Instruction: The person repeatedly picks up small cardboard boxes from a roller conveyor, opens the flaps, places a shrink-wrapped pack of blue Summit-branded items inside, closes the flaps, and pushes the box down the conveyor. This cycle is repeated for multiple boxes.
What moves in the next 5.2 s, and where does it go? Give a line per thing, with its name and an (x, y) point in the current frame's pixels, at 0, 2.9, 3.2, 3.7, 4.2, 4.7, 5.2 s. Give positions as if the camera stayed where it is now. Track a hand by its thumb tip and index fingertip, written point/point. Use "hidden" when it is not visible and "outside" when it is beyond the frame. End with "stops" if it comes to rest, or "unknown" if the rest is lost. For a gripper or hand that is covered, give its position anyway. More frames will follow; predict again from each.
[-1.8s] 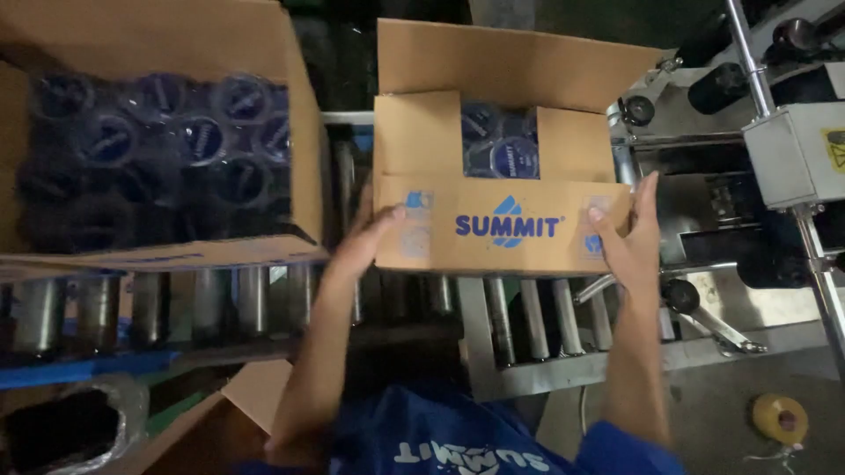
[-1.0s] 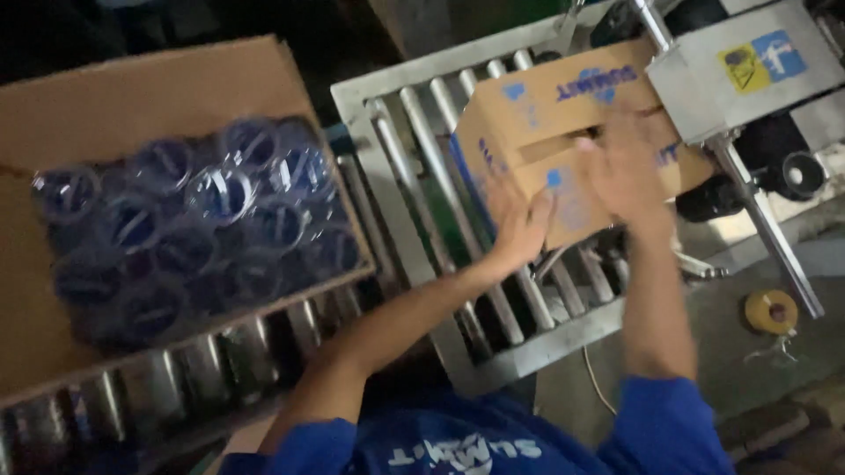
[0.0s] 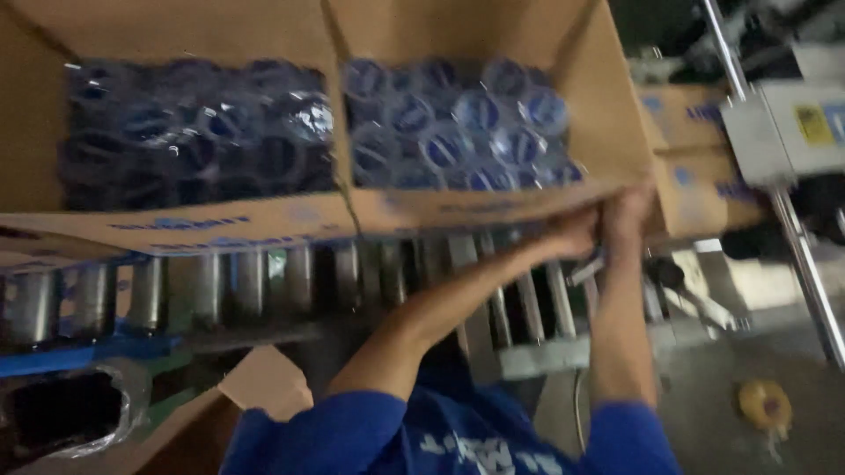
Summit cardboard box: (482, 119) (649, 128) (697, 111) (657, 121) (646, 121) (636, 117) (668, 92)
left hand: (586, 239)/(592, 228) (621, 172)/(609, 169) (616, 172)/(561, 168) (576, 134)/(574, 109) (603, 193)/(578, 137) (583, 199)/(573, 156) (623, 226)/(630, 223)
right hand: (623, 157)/(633, 144) (704, 170)/(721, 141) (713, 197)/(710, 179) (691, 164)/(712, 153) (622, 20)/outside (547, 53)/(566, 64) (604, 86)/(604, 67)

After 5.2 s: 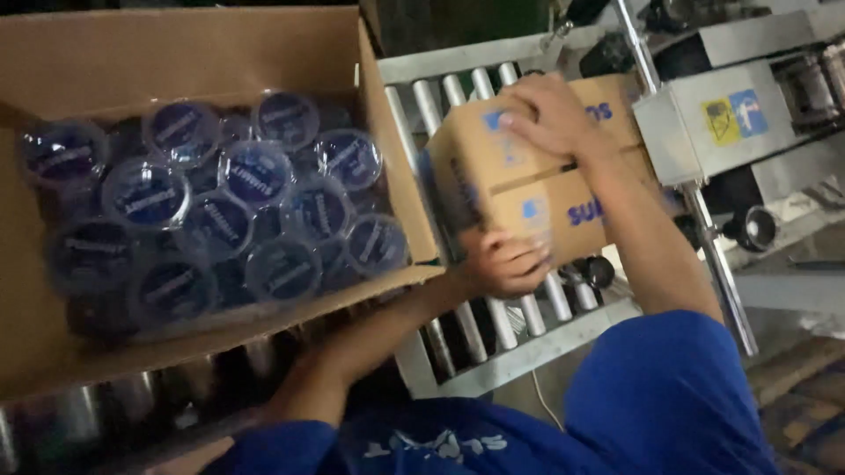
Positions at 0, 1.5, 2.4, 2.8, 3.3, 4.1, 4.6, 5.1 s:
Summit cardboard box: (205, 205) (287, 228) (576, 179) (597, 213) (597, 213) hidden hidden hidden
Summit cardboard box: outside outside outside outside outside (274, 235) (320, 215) (337, 237)
left hand: (542, 275)/(548, 270) (205, 294)/(191, 237) (502, 207)/(480, 175) (265, 357)/(273, 330) (137, 404)/(118, 393) (117, 413)/(176, 368) (209, 311)/(191, 238) (217, 315)/(189, 246)
right hand: (501, 120)/(501, 95) (251, 92)/(270, 34) (390, 271)/(375, 230) (462, 185)/(462, 177) outside (416, 361)/(385, 326) (225, 119)/(278, 69) (220, 166)/(269, 130)

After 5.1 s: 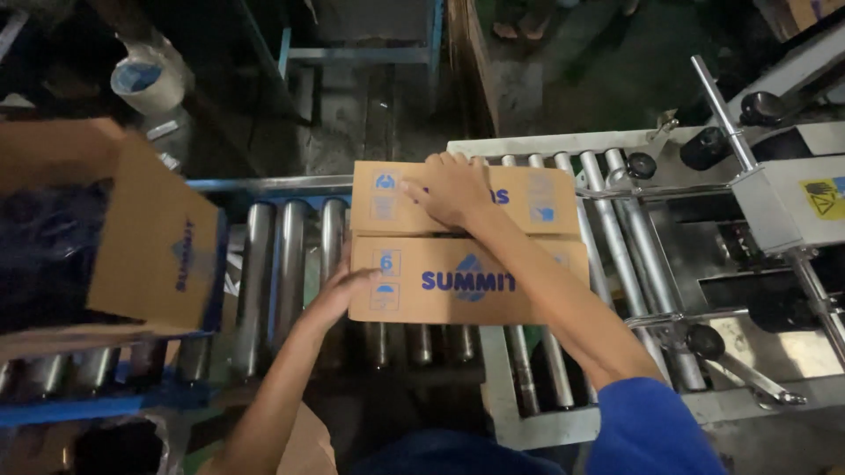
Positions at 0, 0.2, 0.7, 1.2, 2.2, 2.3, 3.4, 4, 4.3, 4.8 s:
Summit cardboard box: (469, 244) (491, 259) (692, 234) (710, 235) hidden hidden hidden hidden hidden hidden
Summit cardboard box: (99, 244) (99, 244) (99, 244) (99, 244) (473, 244) (480, 237) (698, 248) (698, 248) (698, 248) hidden
Summit cardboard box: hidden hidden hidden (181, 221) (181, 221) (181, 221) (181, 221) (221, 223) (268, 249) (438, 245)
left hand: (392, 271)/(371, 235) (405, 290)/(383, 253) (641, 268)/(597, 238) (356, 371)/(367, 354) (391, 278)/(344, 232) (403, 265)/(360, 236) (577, 276)/(581, 258) (293, 368)/(287, 359) (287, 374)/(280, 365) (345, 341)/(366, 300)
right hand: (401, 186)/(431, 171) (452, 231)/(453, 198) (601, 238)/(607, 239) (515, 255)/(512, 222) (552, 269)/(600, 226) (558, 262)/(604, 216) (492, 294)/(482, 278) (325, 322)/(319, 295) (356, 374)/(357, 365) (539, 332)/(536, 328)

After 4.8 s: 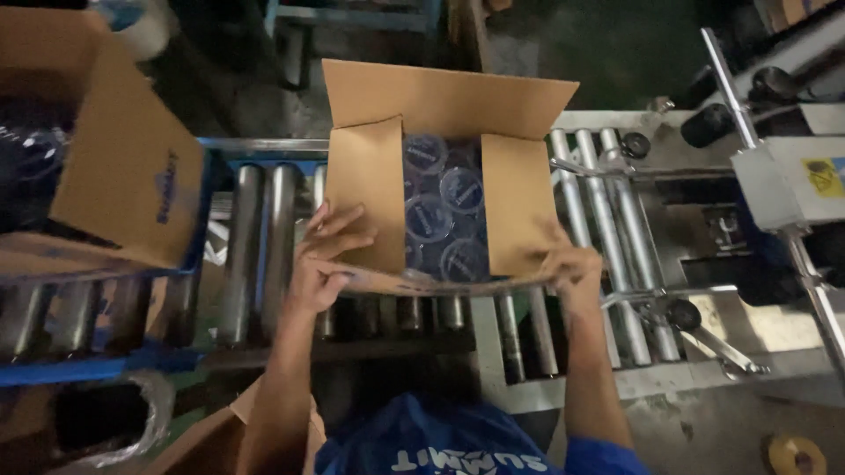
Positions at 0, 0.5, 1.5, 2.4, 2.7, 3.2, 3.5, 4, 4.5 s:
Summit cardboard box: (445, 191) (464, 190) (625, 186) (680, 173) (666, 165) (653, 156) (692, 143) (715, 156) (666, 203)
Summit cardboard box: (92, 158) (92, 158) (92, 158) (92, 158) (92, 158) (92, 158) (92, 158) (92, 158) (163, 165)
left hand: (347, 288)/(366, 251) (391, 225)/(352, 180) (563, 227)/(526, 191) (678, 169)/(662, 129) (639, 175)/(625, 131) (607, 183)/(612, 140) (615, 178)/(614, 163) (599, 180)/(616, 164) (203, 320)/(214, 302)
right hand: (543, 283)/(537, 282) (512, 179)/(556, 111) (623, 190)/(647, 166) (705, 214)/(731, 195) (670, 211)/(718, 187) (669, 197)/(704, 181) (679, 232)/(687, 210) (667, 229)/(655, 245) (272, 267)/(266, 205)

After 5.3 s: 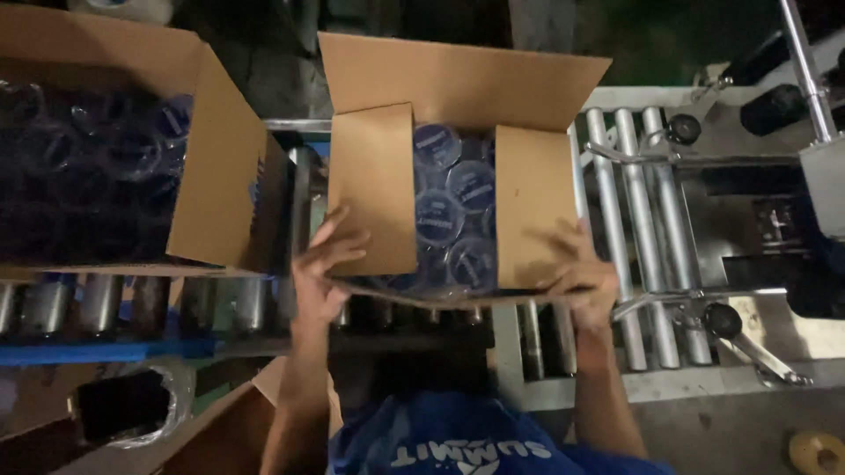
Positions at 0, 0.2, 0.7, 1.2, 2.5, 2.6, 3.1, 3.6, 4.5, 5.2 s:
Summit cardboard box: (456, 185) (492, 170) (583, 196) (789, 211) outside outside hidden hidden hidden hidden
Summit cardboard box: (125, 158) (125, 158) (125, 158) (125, 158) (495, 212) (514, 191) (516, 214) (701, 192) (742, 232) (811, 224)
Summit cardboard box: hidden hidden hidden hidden (168, 163) (168, 163) (168, 163) (168, 163) (168, 163) (437, 205)
left hand: (349, 292)/(358, 241) (408, 228)/(366, 168) (482, 239)/(457, 191) (679, 228)/(651, 198) (378, 285)/(375, 240) (406, 249)/(382, 209) (413, 238)/(391, 197) (583, 244)/(566, 202) (603, 298)/(614, 276) (343, 299)/(312, 286)
right hand: (568, 263)/(565, 275) (584, 218)/(644, 181) (544, 237)/(554, 182) (570, 226)/(581, 212) (588, 299)/(571, 276) (594, 247)/(636, 208) (463, 170)/(479, 134) (678, 203)/(708, 168) (632, 216)/(648, 234) (547, 322)/(526, 310)

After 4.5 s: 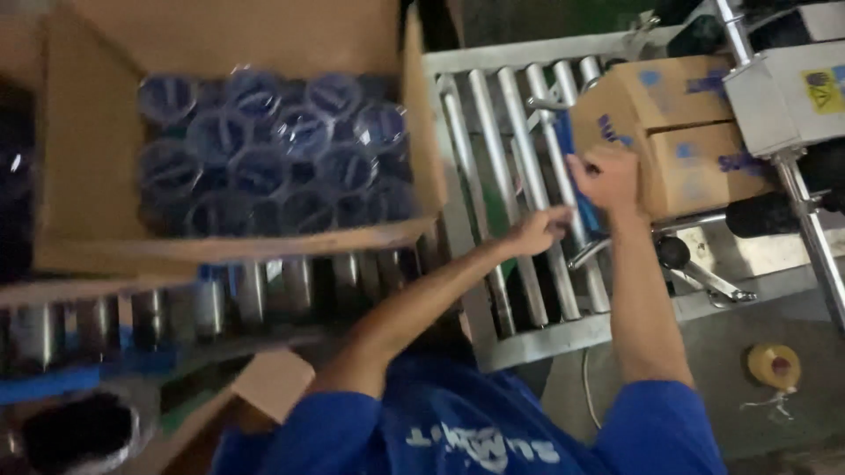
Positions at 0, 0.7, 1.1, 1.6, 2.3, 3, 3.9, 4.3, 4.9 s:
Summit cardboard box: (673, 139) (735, 122) (735, 122) hidden hidden hidden hidden hidden hidden
Summit cardboard box: (251, 145) (367, 137) (425, 118) (418, 140) (462, 168) (714, 134) (714, 134) (714, 134) hidden
Summit cardboard box: (19, 158) (19, 158) (19, 158) (19, 158) (19, 158) (19, 158) (23, 213) (292, 162) (397, 122)
left hand: (561, 235)/(570, 212) (295, 266)/(259, 257) (334, 196)/(303, 169) (325, 203)/(309, 174) (378, 222)/(367, 190) (596, 172)/(586, 140) (248, 306)/(245, 298) (211, 295)/(159, 281) (323, 181)/(282, 147)
right hand: (577, 147)/(595, 163) (497, 253)/(477, 246) (538, 187)/(556, 168) unknown

